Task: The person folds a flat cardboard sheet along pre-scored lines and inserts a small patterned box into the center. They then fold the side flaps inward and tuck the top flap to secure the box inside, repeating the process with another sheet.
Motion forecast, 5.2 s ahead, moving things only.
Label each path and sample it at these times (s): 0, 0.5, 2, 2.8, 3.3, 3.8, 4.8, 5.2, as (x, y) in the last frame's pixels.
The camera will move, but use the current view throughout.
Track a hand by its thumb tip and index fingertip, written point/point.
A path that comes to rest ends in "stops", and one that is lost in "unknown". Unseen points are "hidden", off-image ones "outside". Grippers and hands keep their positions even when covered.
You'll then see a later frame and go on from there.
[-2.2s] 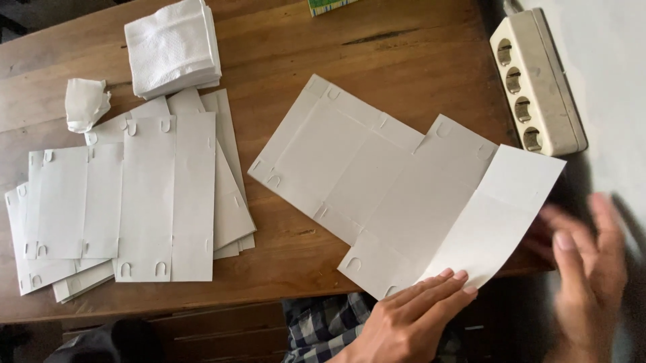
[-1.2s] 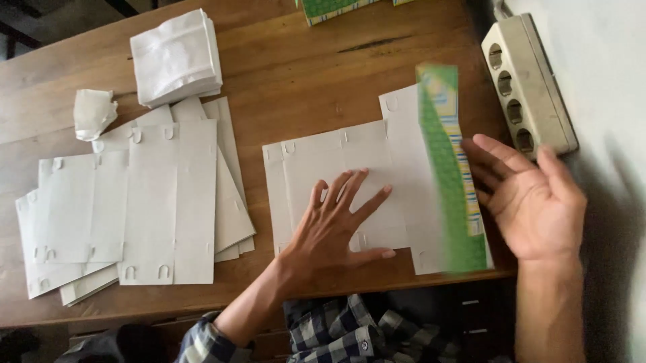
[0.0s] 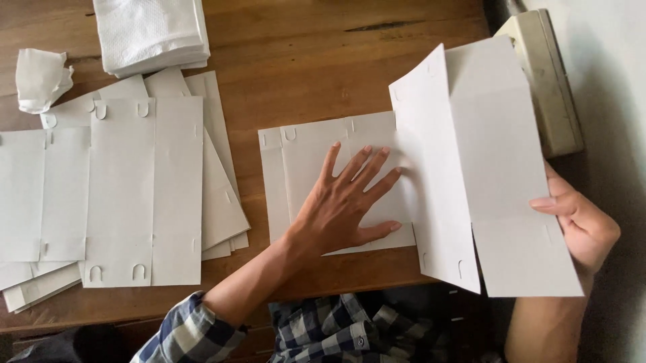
cardboard box blank, white inside with green patterned outside: (412, 176) (399, 178) (344, 181) (348, 188) stops
left hand: (400, 225)/(400, 169) (400, 226)/(397, 171) (264, 138)/(286, 85) (387, 235)/(380, 142) (387, 236)/(395, 157) (391, 237)/(392, 154) stops
right hand: (550, 199)/(512, 150) (485, 198)/(480, 194) (362, 217)/(375, 166) (490, 185)/(466, 146) (394, 132)/(417, 92) (394, 158)/(421, 113) (402, 174)/(421, 130) (396, 134)/(419, 93)

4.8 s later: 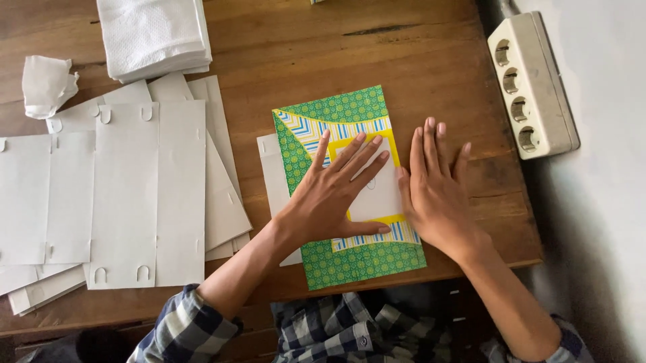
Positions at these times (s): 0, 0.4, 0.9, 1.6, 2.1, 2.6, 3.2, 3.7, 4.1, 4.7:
cardboard box blank, white inside with green patterned outside: (346, 189) (346, 188) (346, 189) (345, 188) (346, 187) (346, 189) (344, 188) (343, 187) (339, 187) (334, 203)
left hand: (390, 234)/(388, 154) (390, 233)/(387, 153) (390, 234)/(388, 154) (391, 233)/(399, 161) (388, 235)/(402, 170) (387, 236)/(387, 155) (386, 235)/(382, 150) (385, 235)/(384, 153) (341, 156)/(346, 110) (270, 173)/(266, 121)
right hand: (399, 173)/(417, 130) (393, 134)/(415, 95) (395, 140)/(422, 96) (405, 202)/(427, 154) (404, 206)/(430, 158) (396, 172)/(422, 126) (392, 149)/(421, 103) (398, 203)/(430, 156) (332, 303)/(334, 238) (328, 303)/(327, 280)

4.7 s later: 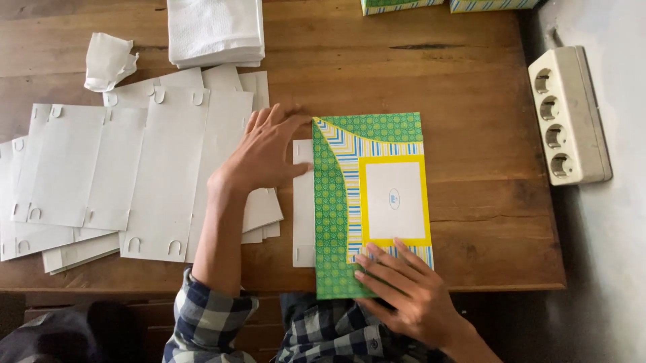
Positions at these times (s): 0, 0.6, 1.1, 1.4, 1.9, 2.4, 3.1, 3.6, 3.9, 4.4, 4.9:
cardboard box blank, white inside with green patterned outside: (368, 204) (438, 186) (444, 194) (436, 194) (438, 189) (437, 189) (467, 185) (486, 188) (485, 187) (477, 191) (475, 188)
left hand: (308, 168)/(311, 118) (306, 177)/(304, 145) (325, 208)/(307, 140) (328, 210)/(306, 149) (346, 191)/(315, 141) (349, 238)/(335, 213) (394, 258)/(385, 188) (435, 257)/(417, 185) (467, 259)/(445, 198) (441, 234)/(413, 175) (441, 227)/(411, 175)
right hand: (354, 299)/(356, 276) (551, 272)/(555, 253) (542, 276)/(577, 266) (493, 256)/(500, 229) (391, 226)/(389, 188) (395, 226)/(390, 190) (407, 224)/(396, 196) (411, 238)/(400, 211) (399, 257)/(405, 215) (409, 256)/(412, 222) (503, 206)/(490, 176)

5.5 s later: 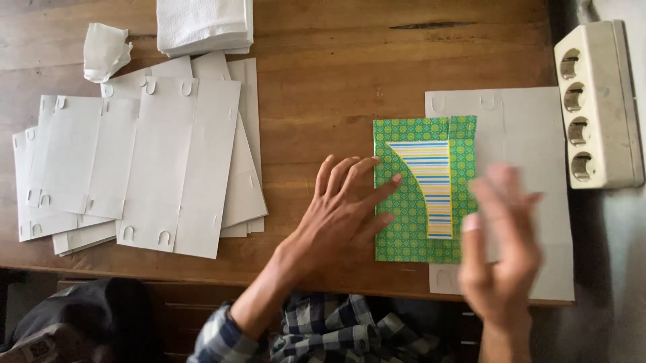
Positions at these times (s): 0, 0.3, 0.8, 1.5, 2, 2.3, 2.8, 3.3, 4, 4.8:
left hand: (394, 218)/(399, 178) (391, 229)/(388, 145) (383, 225)/(386, 155) (384, 224)/(386, 155) (379, 152)/(376, 149) (381, 157)/(382, 134) (381, 191)/(384, 132) (381, 245)/(388, 134) (379, 151)/(384, 118) (384, 227)/(390, 129)
right hand: (469, 221)/(468, 188) (405, 227)/(405, 188) (401, 232)/(404, 191) (391, 230)/(393, 187) stops

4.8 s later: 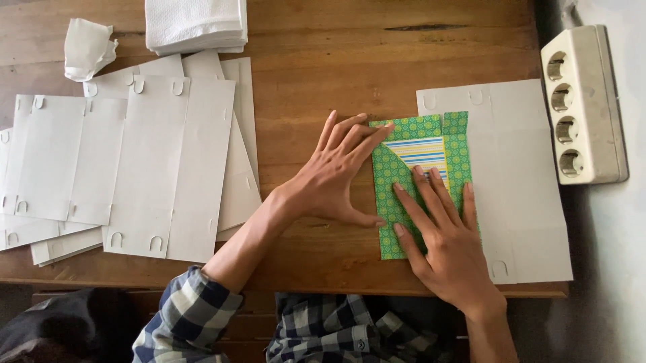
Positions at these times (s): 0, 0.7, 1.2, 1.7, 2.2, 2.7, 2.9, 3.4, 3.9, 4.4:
cardboard box blank, white inside with green patterned outside: (468, 184) (470, 184) (470, 185) (470, 186) (474, 188) (474, 188) (480, 190) (432, 191) (398, 173) (342, 150)
left hand: (386, 225)/(392, 127) (374, 145)/(386, 109) (380, 166)/(384, 113) (388, 235)/(390, 133) (465, 172)/(471, 124) (456, 119)/(466, 108) (372, 103)/(408, 109) (278, 114)/(299, 106) (286, 174)/(282, 177) (230, 157)/(230, 139)
right hand: (396, 228)/(394, 186) (396, 228)/(394, 186) (396, 229)/(394, 186) (469, 213)/(483, 178) (538, 218)/(551, 199) (553, 220)/(556, 199) (551, 217)/(554, 201) (538, 215)/(543, 199) (487, 219)/(479, 215) (467, 207)/(470, 179)

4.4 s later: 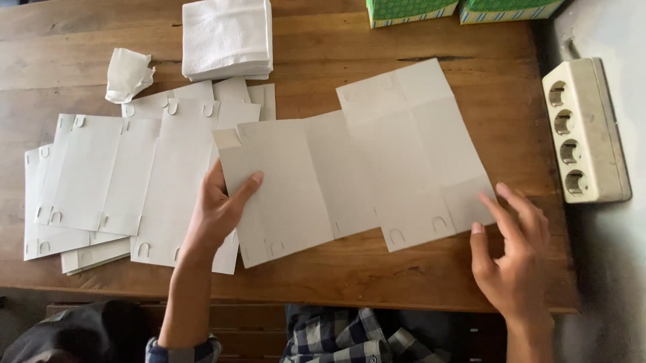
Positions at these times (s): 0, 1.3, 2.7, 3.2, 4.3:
cardboard box blank, white inside with green patterned outside: (358, 169) (359, 155) (351, 157) (347, 155) (336, 145)
left hand: (258, 174)/(257, 158) (402, 188)/(407, 183) (389, 159)/(385, 167) (381, 157)/(391, 154) (399, 172)/(412, 169)
right hand: (480, 224)/(481, 198) (496, 219)/(500, 198) (456, 160)/(462, 147) (467, 127)/(476, 134) (434, 174)/(435, 160)

